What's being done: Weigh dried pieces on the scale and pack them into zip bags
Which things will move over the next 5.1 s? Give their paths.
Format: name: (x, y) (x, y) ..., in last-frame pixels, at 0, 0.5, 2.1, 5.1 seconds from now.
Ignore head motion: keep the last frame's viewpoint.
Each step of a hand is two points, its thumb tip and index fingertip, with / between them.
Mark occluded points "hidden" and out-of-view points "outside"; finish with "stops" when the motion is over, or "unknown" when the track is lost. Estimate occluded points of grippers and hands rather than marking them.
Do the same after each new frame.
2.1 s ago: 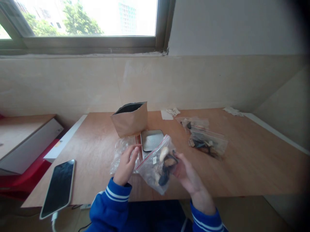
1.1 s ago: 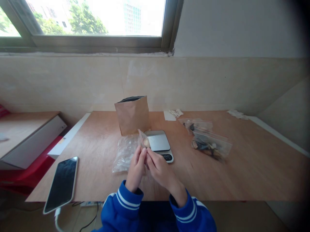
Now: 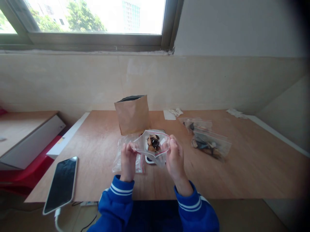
clear zip bag with red seal: (152, 146) (142, 142) (139, 140) hidden
handful of dried pieces: (154, 142) (139, 139) (137, 144) (130, 101)
left hand: (129, 144)/(136, 151) (134, 136)/(144, 138) (134, 141)/(137, 138) unknown
right hand: (171, 139)/(170, 149) (153, 139)/(150, 141) (135, 146)/(131, 141) (126, 104)/(127, 103)

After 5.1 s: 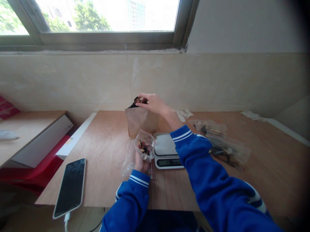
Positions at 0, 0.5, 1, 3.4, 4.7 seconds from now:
handful of dried pieces: hidden hidden (144, 148) (143, 153) (141, 100)
right hand: (136, 104)/(137, 103) (132, 105)/(139, 107) (146, 111)/(140, 112) (141, 161)/(137, 153) (137, 103)/(136, 100)

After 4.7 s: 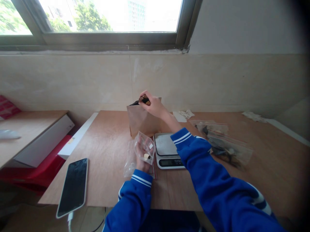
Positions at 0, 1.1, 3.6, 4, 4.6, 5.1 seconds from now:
clear zip bag with red seal: (145, 148) (145, 149) (144, 152) (159, 159) (170, 169) (155, 159)
left hand: (140, 141)/(142, 136) (140, 142)/(143, 137) (141, 141)/(145, 139) (149, 145)/(152, 146) (152, 156)/(152, 156) (140, 147)/(139, 147)
right hand: (140, 103)/(139, 100) (138, 105)/(141, 108) (150, 101)/(145, 98) (159, 151)/(162, 139) (189, 155)/(177, 148) (170, 173)/(165, 165)

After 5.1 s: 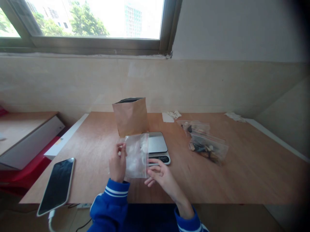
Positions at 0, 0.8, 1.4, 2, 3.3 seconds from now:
clear zip bag with red seal: (137, 156) (130, 156) (122, 159) stops
clear zip bag with red seal: (208, 148) (208, 151) (171, 158) (158, 164) (159, 171)
handful of dried pieces: hidden hidden (179, 158) hidden (154, 171)
left hand: (124, 146)/(124, 146) (129, 151)/(130, 143) (146, 157)/(148, 149) (153, 162)/(158, 170) (138, 157)/(152, 157)
right hand: (150, 169)/(149, 162) (202, 155)/(202, 152) (182, 151)/(174, 154) (156, 166)/(158, 173) (175, 159)/(171, 168)

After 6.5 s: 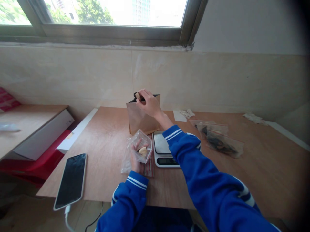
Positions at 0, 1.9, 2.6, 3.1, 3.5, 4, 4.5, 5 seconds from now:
clear zip bag with red seal: (141, 147) (143, 149) (141, 151) (142, 149) (141, 148) (142, 149) (150, 157) (156, 162)
handful of dried pieces: (143, 151) (144, 151) (146, 133) (147, 92) (148, 95) hidden hidden hidden
left hand: (134, 144)/(143, 139) (136, 145)/(143, 144) (135, 144)/(141, 139) (134, 144)/(138, 139) (135, 144)/(139, 139) (134, 144)/(140, 139) (139, 145)/(149, 144) (145, 150)/(144, 151)
right hand: (138, 100)/(136, 97) (144, 159)/(138, 155) (147, 132)/(142, 128) (145, 91)/(143, 89) (144, 95)/(145, 93) (143, 96)/(146, 101) (154, 136)/(153, 138) (178, 146)/(169, 142)

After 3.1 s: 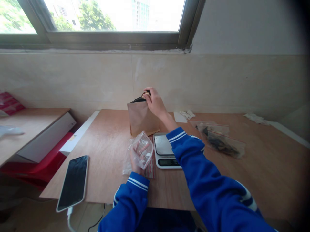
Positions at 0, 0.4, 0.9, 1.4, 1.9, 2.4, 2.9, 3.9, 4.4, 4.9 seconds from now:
clear zip bag with red seal: (142, 150) (142, 150) (143, 150) (151, 158) (157, 163) (147, 160) (138, 155) (141, 159) stops
clear zip bag with red seal: (227, 146) (227, 146) (227, 146) (227, 146) (227, 146) (227, 146) (227, 145) (193, 166) (179, 162) (174, 163)
left hand: (135, 145)/(139, 141) (136, 146)/(140, 140) (135, 145)/(141, 140) (140, 146)/(150, 146) (146, 151)/(145, 152) (139, 152)/(137, 153) (126, 148)/(121, 146) (173, 165)/(169, 151) (172, 165)/(174, 168) unknown
right hand: (145, 93)/(143, 91) (144, 97)/(145, 95) (143, 98)/(146, 103) (154, 137)/(153, 139) (178, 147)/(169, 143) (160, 178)/(161, 162) (209, 148)/(215, 142) (208, 159)/(205, 157) (175, 166)/(176, 172) (173, 170)/(169, 175)

